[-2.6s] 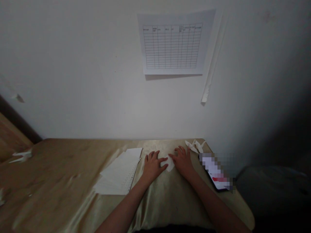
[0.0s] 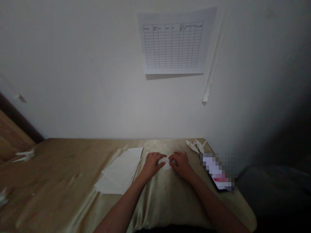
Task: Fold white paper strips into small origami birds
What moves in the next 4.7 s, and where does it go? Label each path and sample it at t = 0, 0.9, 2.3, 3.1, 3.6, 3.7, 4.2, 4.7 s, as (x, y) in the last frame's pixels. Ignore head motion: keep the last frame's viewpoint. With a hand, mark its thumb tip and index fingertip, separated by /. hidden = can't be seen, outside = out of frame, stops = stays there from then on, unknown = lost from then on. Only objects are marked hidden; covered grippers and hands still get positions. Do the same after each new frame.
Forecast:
right hand: (171, 163)/(168, 162) (172, 164)/(168, 162) (170, 163)/(168, 162) (169, 164)/(168, 162) (174, 166)/(169, 163) (175, 166)/(169, 163) (179, 168)/(169, 163) (172, 165)/(169, 164)

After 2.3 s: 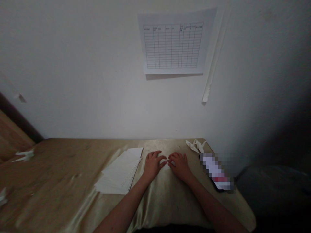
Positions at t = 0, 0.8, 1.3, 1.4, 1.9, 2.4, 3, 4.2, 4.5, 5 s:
right hand: (170, 163)/(167, 162) (168, 164)/(168, 162) (174, 166)/(169, 163) (175, 166)/(169, 163) (179, 168)/(169, 163) (172, 165)/(169, 164) (171, 166)/(169, 163) (172, 166)/(168, 162) (172, 166)/(169, 162) (177, 169)/(168, 162)

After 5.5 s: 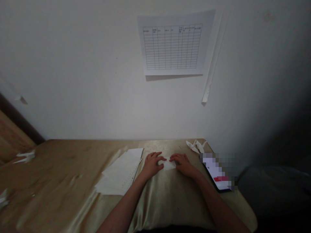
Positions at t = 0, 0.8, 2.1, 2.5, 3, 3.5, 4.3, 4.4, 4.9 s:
small folded white paper: (168, 164) (168, 163) (169, 157) (170, 159) (170, 161) stops
left hand: (161, 166)/(165, 160) (163, 163)/(164, 158) (162, 157)/(164, 152) (168, 164)/(170, 159) (167, 166)/(170, 161) (167, 167)/(171, 162) (168, 171)/(170, 165) stops
right hand: (180, 168)/(170, 163) (175, 166)/(172, 156) (173, 162)/(174, 162) (177, 160)/(173, 158) (176, 161)/(172, 159) (183, 164)/(172, 160) (176, 161)/(174, 161) stops

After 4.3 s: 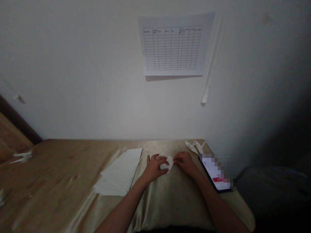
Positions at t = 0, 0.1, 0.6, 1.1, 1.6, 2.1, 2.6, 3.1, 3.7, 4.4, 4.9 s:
right hand: (175, 161)/(173, 161) (175, 160)/(173, 160) (173, 160)/(172, 161) (173, 160)/(172, 161) (173, 160)/(173, 160) (173, 160)/(173, 160) (176, 159)/(175, 160) (175, 159)/(174, 161) (174, 161)/(174, 161) (171, 167)/(174, 161) (170, 171)/(174, 161)

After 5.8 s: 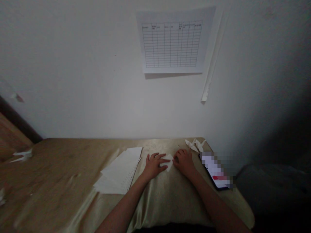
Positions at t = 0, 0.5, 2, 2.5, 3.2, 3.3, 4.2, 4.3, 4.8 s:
right hand: (174, 160)/(174, 159) (176, 157)/(175, 157) (174, 165)/(170, 160) (170, 164)/(169, 163) stops

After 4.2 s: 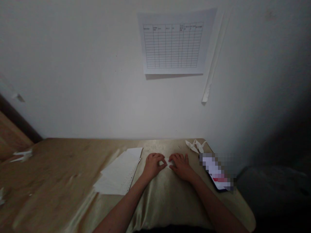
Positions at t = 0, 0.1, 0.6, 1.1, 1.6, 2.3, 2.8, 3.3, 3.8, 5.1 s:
left hand: (165, 165)/(166, 164) (166, 165)/(165, 165) (166, 165)/(166, 164) (165, 166)/(166, 164) (163, 165)/(165, 163) (162, 167)/(165, 163) (162, 163)/(165, 161) (164, 164)/(165, 162) (167, 173)/(165, 162) (163, 160)/(165, 160)
right hand: (171, 166)/(169, 162) (171, 165)/(169, 162) (170, 165)/(169, 162) (170, 167)/(169, 162) (176, 171)/(169, 164) (178, 173)/(168, 161) (171, 172)/(169, 162) (173, 169)/(170, 162) (174, 169)/(170, 162) (175, 166)/(170, 162)

